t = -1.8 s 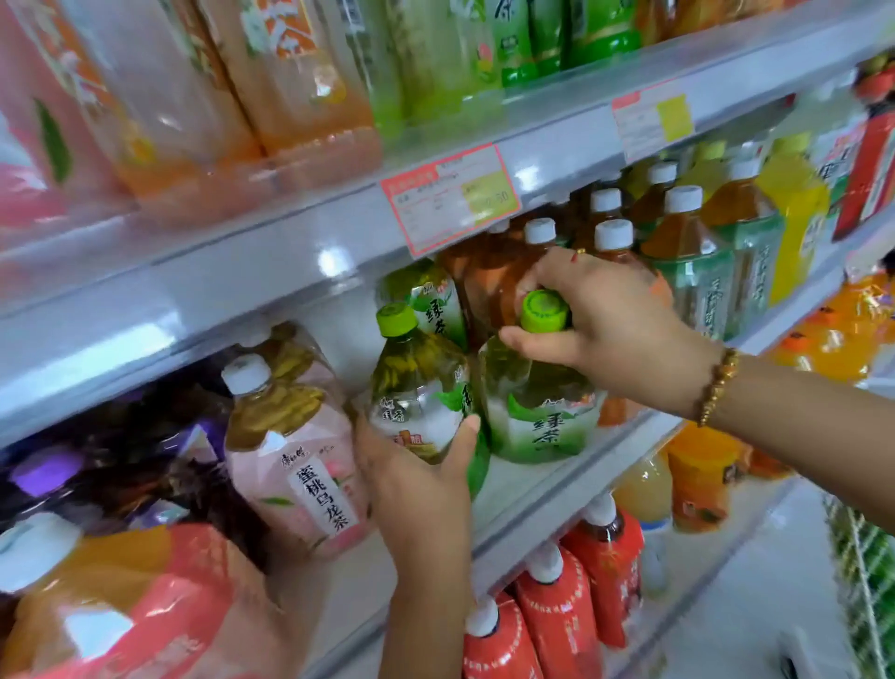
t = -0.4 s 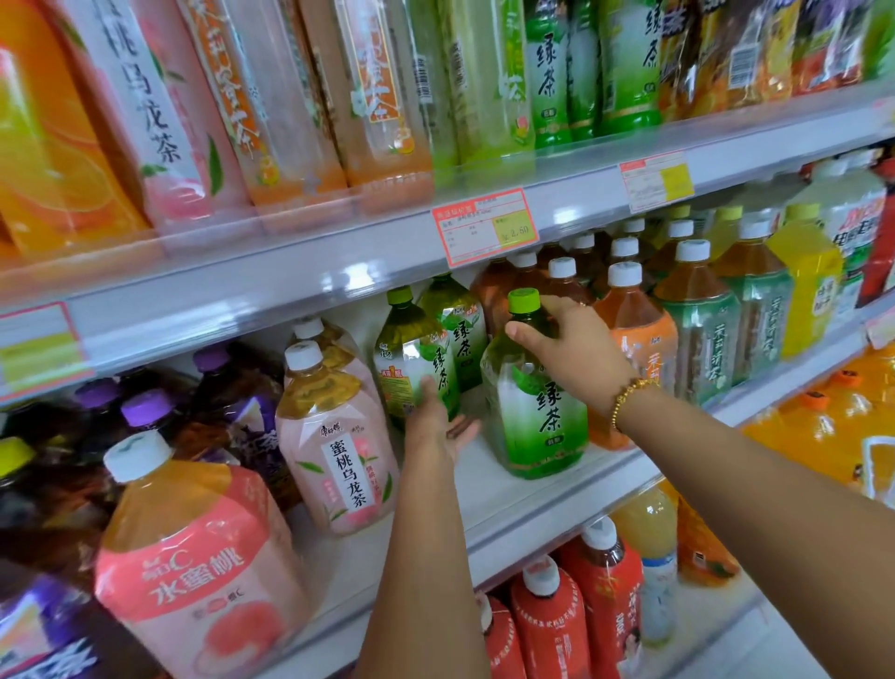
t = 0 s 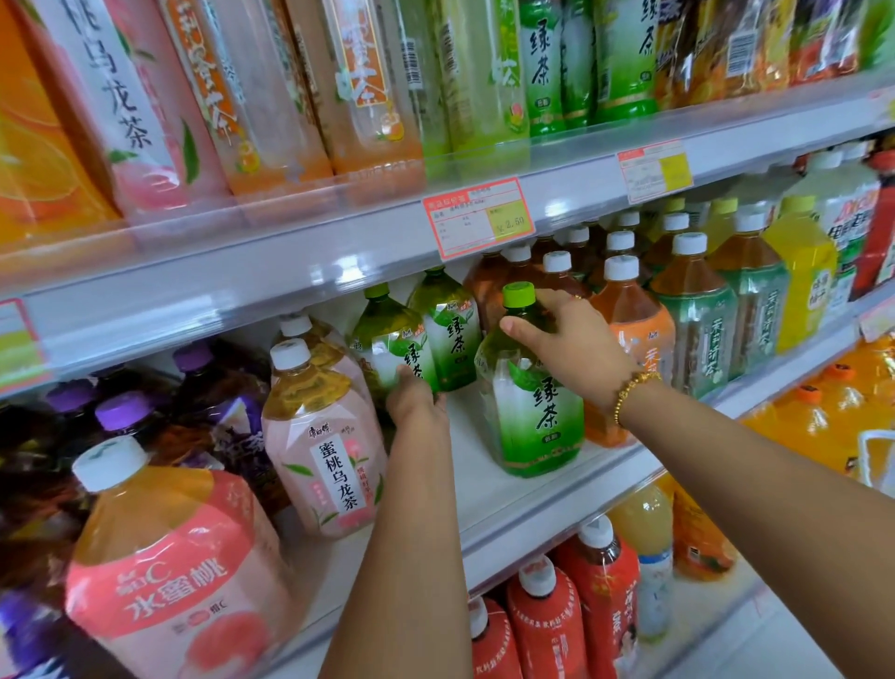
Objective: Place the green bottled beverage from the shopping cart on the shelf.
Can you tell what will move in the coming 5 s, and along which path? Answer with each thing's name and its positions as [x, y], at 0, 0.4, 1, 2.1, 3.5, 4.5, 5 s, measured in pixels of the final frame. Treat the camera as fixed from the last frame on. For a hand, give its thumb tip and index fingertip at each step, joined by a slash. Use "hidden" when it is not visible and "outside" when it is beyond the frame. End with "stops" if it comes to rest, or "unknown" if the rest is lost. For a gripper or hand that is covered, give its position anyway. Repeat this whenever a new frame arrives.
large green tea bottle: [531, 388] [530, 386] [528, 389] [471, 348] [464, 341] stops
left hand: [406, 363]/[412, 374] [399, 351]/[406, 353] [523, 455]/[500, 379] [490, 388]/[444, 381] outside/[863, 585] outside outside/[882, 389]
right hand: [502, 316]/[509, 312] [501, 316]/[510, 310] [500, 315]/[509, 303] [598, 482]/[593, 445] outside outside outside

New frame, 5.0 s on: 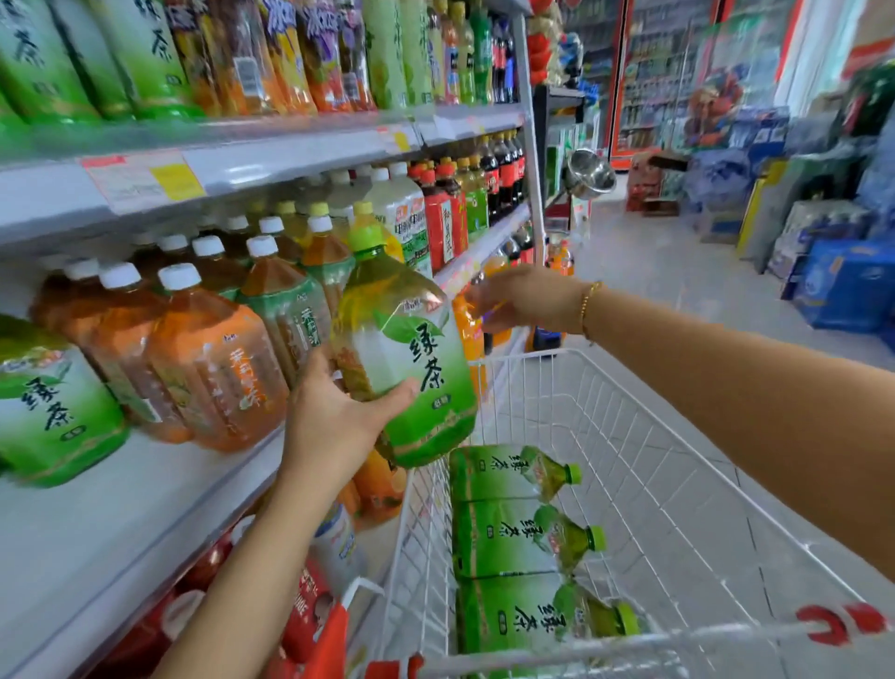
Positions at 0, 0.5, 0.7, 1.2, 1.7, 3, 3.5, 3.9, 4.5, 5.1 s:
large green tea bottle: [403, 354] [388, 379] [390, 377] [393, 377] [257, 409] outside outside outside outside outside
large green tea bottle: [509, 473] [509, 473] [500, 470] [494, 451] [455, 366] [63, 442] [61, 430] [54, 423] [63, 423] [65, 415]
left hand: [419, 388]/[368, 344] [414, 418]/[359, 378] [417, 416]/[359, 373] [422, 412]/[358, 376] [290, 456]/[223, 414] outside outside outside outside outside
right hand: [472, 307]/[465, 308] [570, 476]/[563, 458] [578, 489]/[581, 484] [508, 411]/[527, 417] [456, 286]/[473, 273] [9, 359]/outside [23, 418]/[40, 330] [55, 427]/[27, 335] [65, 422]/[22, 329] [77, 405]/[27, 321]

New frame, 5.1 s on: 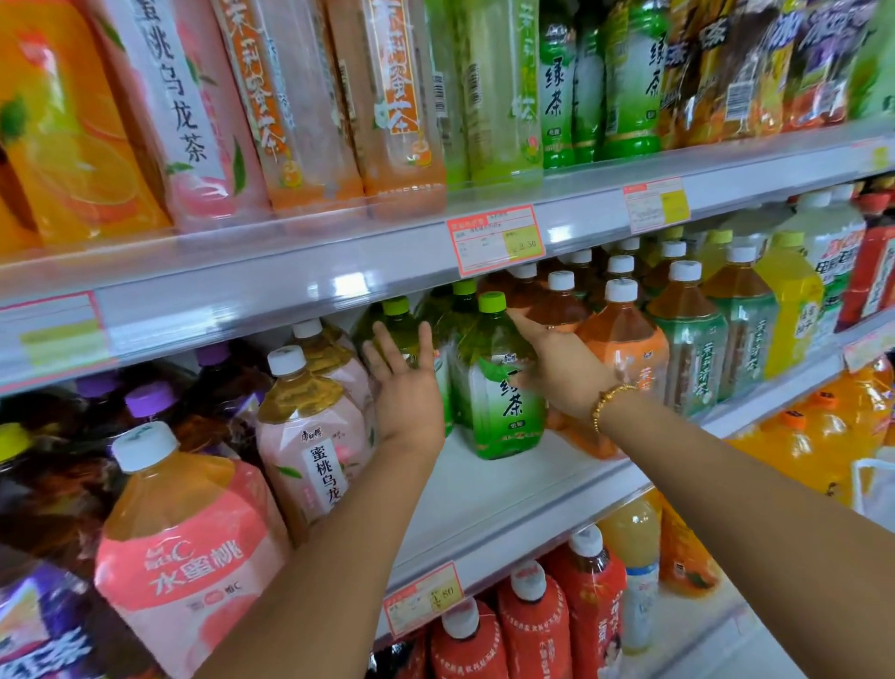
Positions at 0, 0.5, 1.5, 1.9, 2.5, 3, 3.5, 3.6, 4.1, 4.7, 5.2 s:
large green tea bottle: [410, 367] [405, 367] hidden hidden [441, 386] stops
large green tea bottle: [501, 381] [496, 379] [499, 409] stops
large green tea bottle: hidden hidden outside outside outside hidden outside outside outside outside [609, 415]
left hand: [398, 387]/[417, 315] [424, 424]/[422, 349] outside outside/[890, 598] outside outside outside outside outside outside [654, 525]/[525, 412]
right hand: [518, 377]/[505, 306] [548, 395]/[488, 346] outside outside outside unknown

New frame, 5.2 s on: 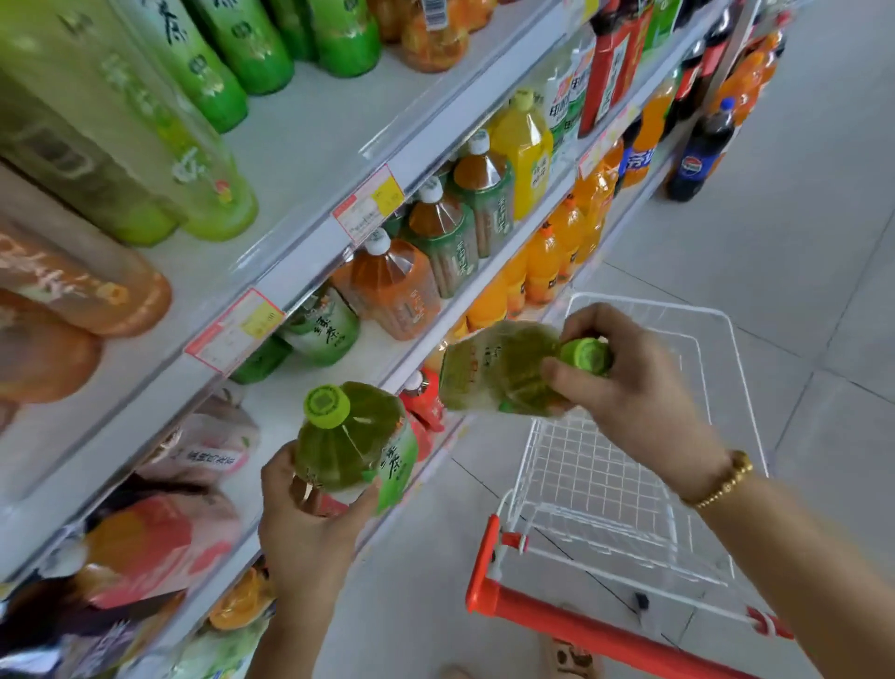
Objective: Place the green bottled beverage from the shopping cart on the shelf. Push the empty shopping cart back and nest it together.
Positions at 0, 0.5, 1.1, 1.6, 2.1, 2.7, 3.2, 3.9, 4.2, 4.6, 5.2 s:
large green tea bottle: [355, 448] [258, 416] [278, 391] [284, 389] [280, 382] [274, 382] [262, 382] [262, 382] [262, 382] [262, 382] hidden
large green tea bottle: [512, 368] [326, 358] [333, 345] [332, 336] [343, 336] [338, 341] [336, 348] [336, 348] [336, 348] [336, 348] hidden
white wire cart with red handle: [629, 455] [629, 455] [629, 455] [629, 455] [629, 455] [629, 455] [629, 455] [630, 446] [638, 553] outside outside
left hand: [388, 487]/[314, 442] [297, 444]/[227, 420] [292, 405]/[261, 379] [285, 398]/[278, 401] [277, 387]/[272, 397] [283, 392]/[277, 399] [476, 522]/[477, 525] outside/[592, 620] outside outside outside
right hand: [534, 371]/[558, 348] [331, 370]/[337, 342] [323, 337]/[310, 300] [311, 354]/[338, 296] [322, 378]/[379, 324] [320, 381]/[374, 340] [565, 512]/[579, 506] outside outside outside outside

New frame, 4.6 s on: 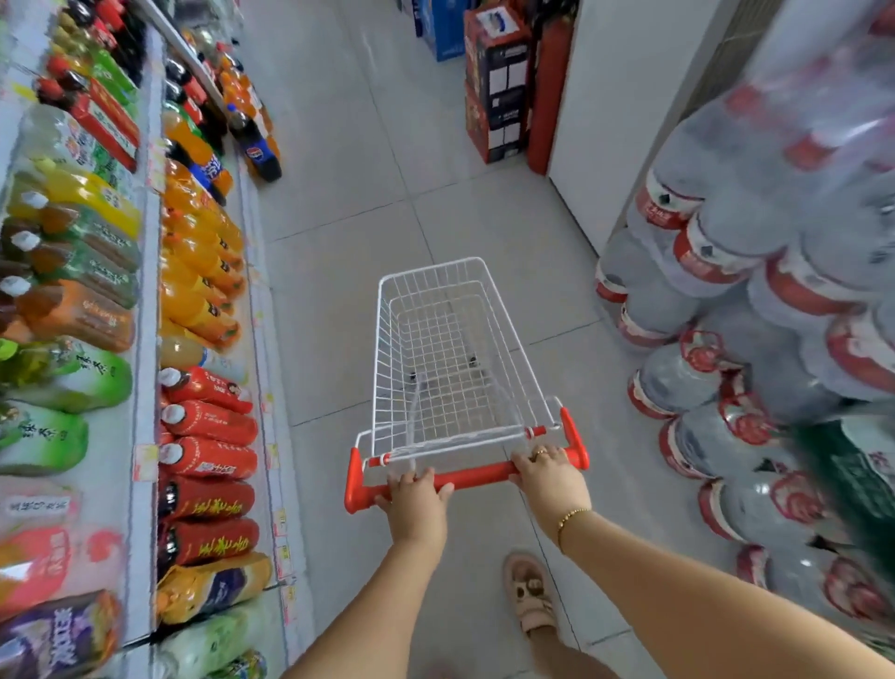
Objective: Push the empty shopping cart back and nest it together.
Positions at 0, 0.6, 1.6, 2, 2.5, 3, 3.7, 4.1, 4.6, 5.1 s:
white wire cart with red handle: [450, 371] [611, 617] outside outside hidden hidden hidden hidden hidden hidden
left hand: [446, 483]/[429, 466] [513, 675]/[505, 627] outside outside outside outside outside outside outside outside
right hand: [512, 468]/[517, 457] outside outside outside outside unknown

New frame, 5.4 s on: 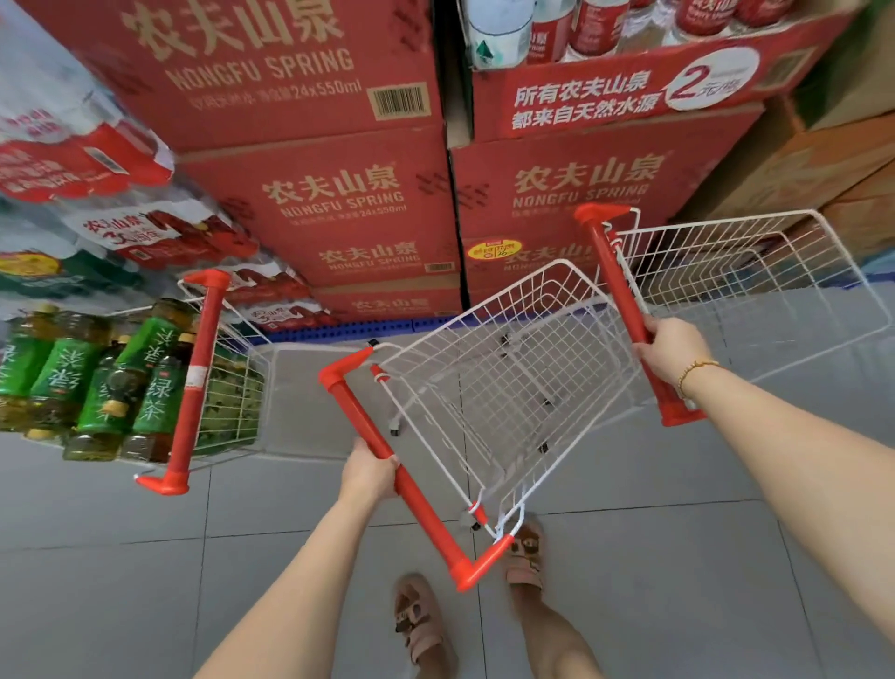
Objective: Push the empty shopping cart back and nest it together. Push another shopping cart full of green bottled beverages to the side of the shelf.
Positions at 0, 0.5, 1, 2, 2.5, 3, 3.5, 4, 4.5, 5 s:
white wire cart with red handle: [492, 392] [533, 347] [618, 306] [502, 295] hidden hidden hidden hidden hidden hidden
empty wire cart with red handle: [730, 301] [746, 289] [713, 288] [561, 280] hidden hidden hidden hidden hidden hidden
cart full of green bottles: [123, 389] [123, 389] [123, 389] [123, 389] [139, 378] [149, 381] [135, 487] [84, 658] outside outside
left hand: [392, 463]/[383, 451] [409, 365]/[396, 341] [496, 321]/[473, 290] [179, 414]/[166, 394] [178, 439]/[180, 439] [189, 448]/[192, 462] [190, 582]/[186, 588] outside outside outside
right hand: [634, 342]/[638, 326] [643, 329]/[646, 310] [593, 326]/[593, 314] [303, 331]/[298, 315] [194, 361]/[163, 351] [251, 370]/[219, 373] [242, 487]/[220, 486] outside outside outside

